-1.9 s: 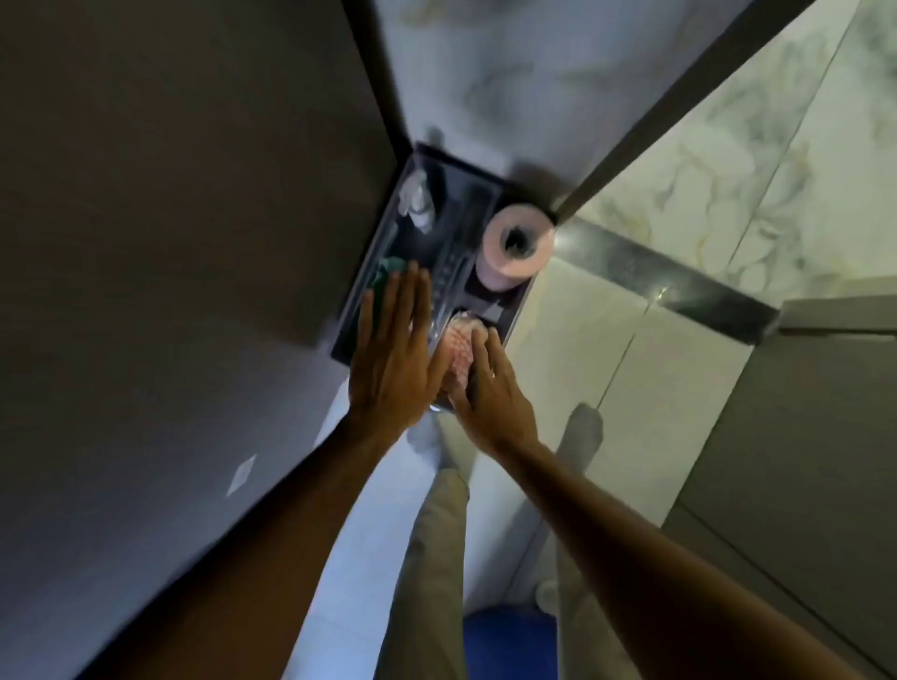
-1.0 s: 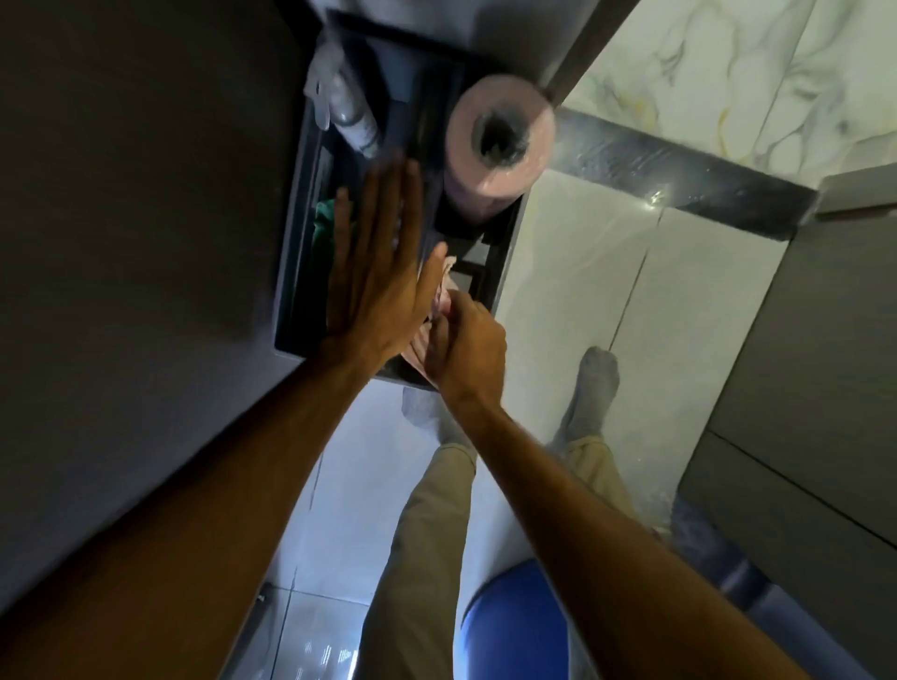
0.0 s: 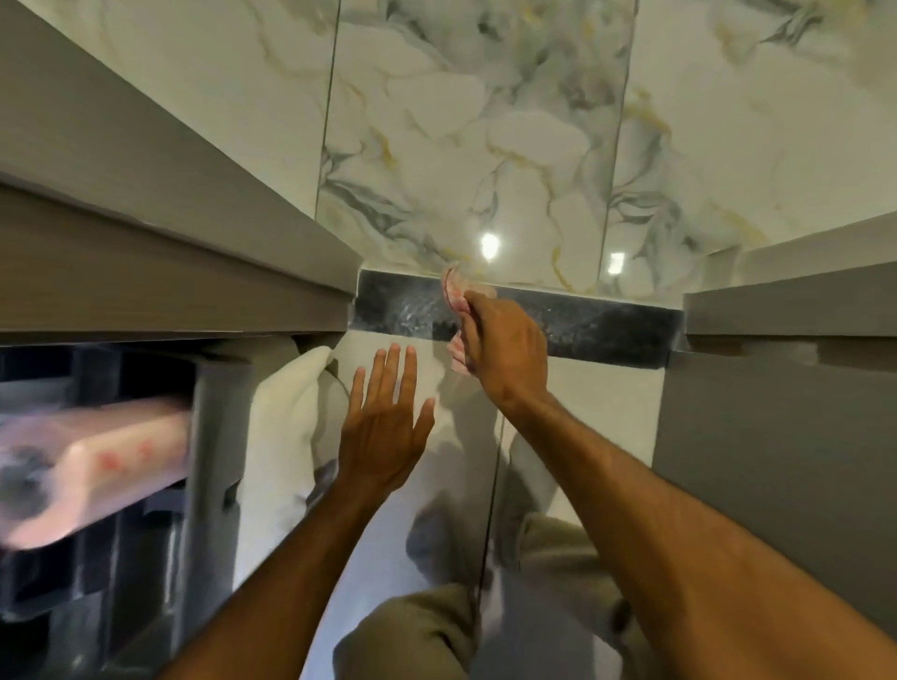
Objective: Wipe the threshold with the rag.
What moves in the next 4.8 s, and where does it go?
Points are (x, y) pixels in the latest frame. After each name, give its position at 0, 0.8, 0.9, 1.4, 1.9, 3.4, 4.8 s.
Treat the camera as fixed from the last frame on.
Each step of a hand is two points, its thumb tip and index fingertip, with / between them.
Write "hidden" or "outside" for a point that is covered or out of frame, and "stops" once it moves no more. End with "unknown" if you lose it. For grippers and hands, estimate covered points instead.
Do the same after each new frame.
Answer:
red and white checkered rag: (458, 320) (408, 310) (410, 309) (417, 298) (399, 300) (407, 330) (501, 344)
left hand: (428, 395)/(403, 355) (415, 367)/(391, 339) (414, 368)/(387, 340) (397, 371)/(372, 345) (394, 371)/(368, 346) (396, 370)/(370, 347) (457, 373)/(442, 337)
right hand: (452, 316)/(460, 301) (411, 311)/(415, 280) (402, 303)/(407, 271) (397, 292)/(411, 258) (387, 297)/(392, 261) (409, 349)/(410, 313) (496, 353)/(510, 323)

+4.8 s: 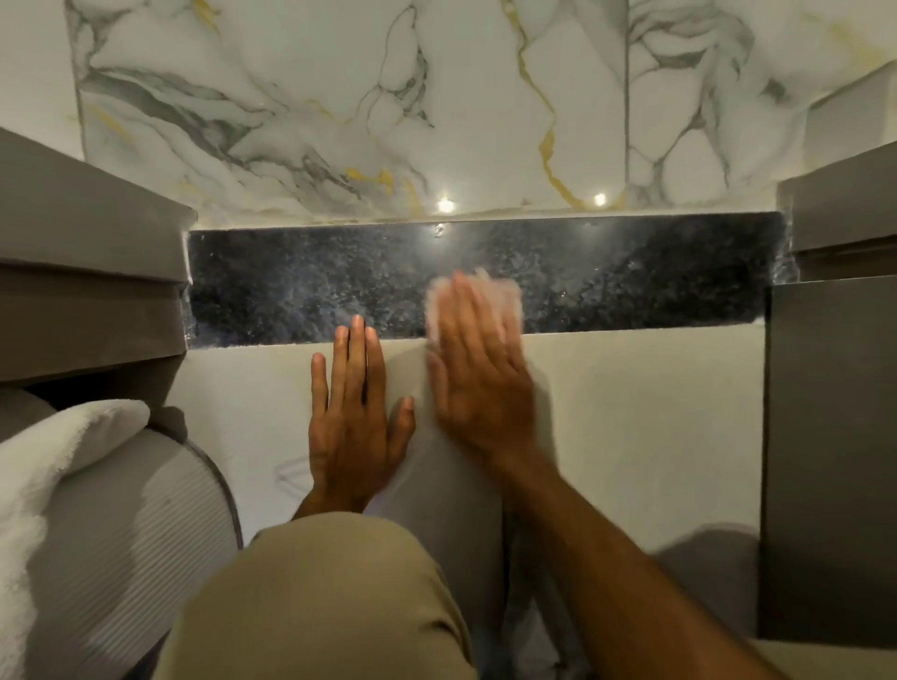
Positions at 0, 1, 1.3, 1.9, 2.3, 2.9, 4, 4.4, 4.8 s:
red and white checkered rag: (474, 325) (669, 306) (674, 327) (709, 264) (620, 276) (503, 256) (391, 341) (308, 370) (280, 348)
left hand: (406, 388)/(368, 330) (469, 377)/(443, 313) (471, 379)/(442, 314) (468, 376)/(443, 311) (464, 374)/(446, 311) (400, 391)/(366, 336) (305, 437)/(250, 401) (293, 440)/(239, 406) (294, 440)/(244, 405)
right hand: (468, 342)/(485, 283) (646, 279)/(702, 245) (641, 315)/(697, 283) (681, 239)/(746, 208) (590, 271)/(632, 217) (464, 267)/(496, 211) (369, 349)/(349, 287) (316, 391)/(273, 339) (291, 390)/(250, 339)

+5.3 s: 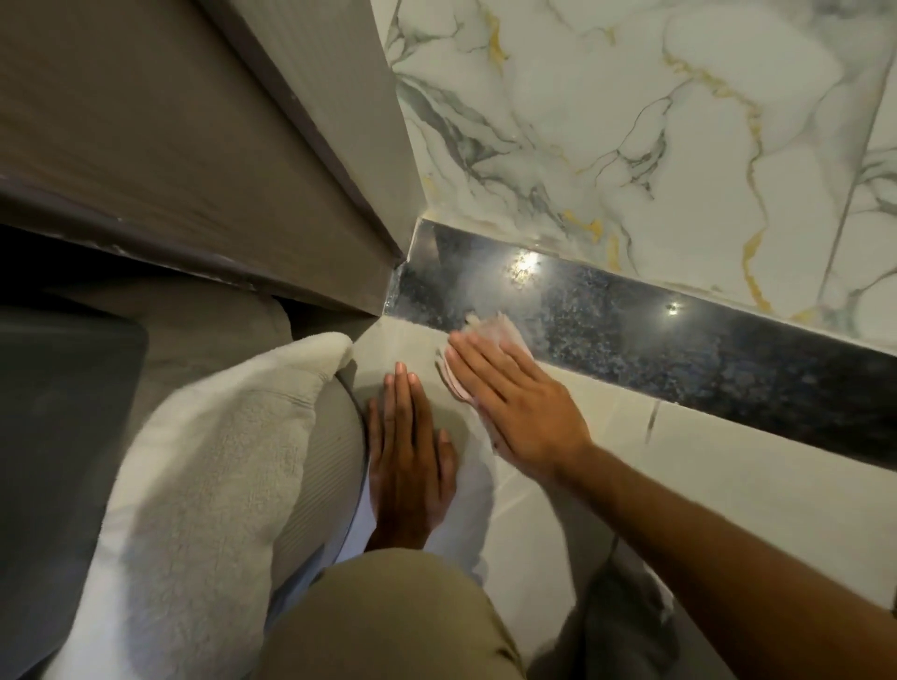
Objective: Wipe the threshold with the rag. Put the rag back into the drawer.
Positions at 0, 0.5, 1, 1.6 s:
red and white checkered rag: (486, 363) (593, 475) hidden outside
left hand: (438, 426)/(405, 382) (510, 531)/(436, 422) unknown
right hand: (477, 400)/(455, 347) (572, 517)/(598, 398) unknown

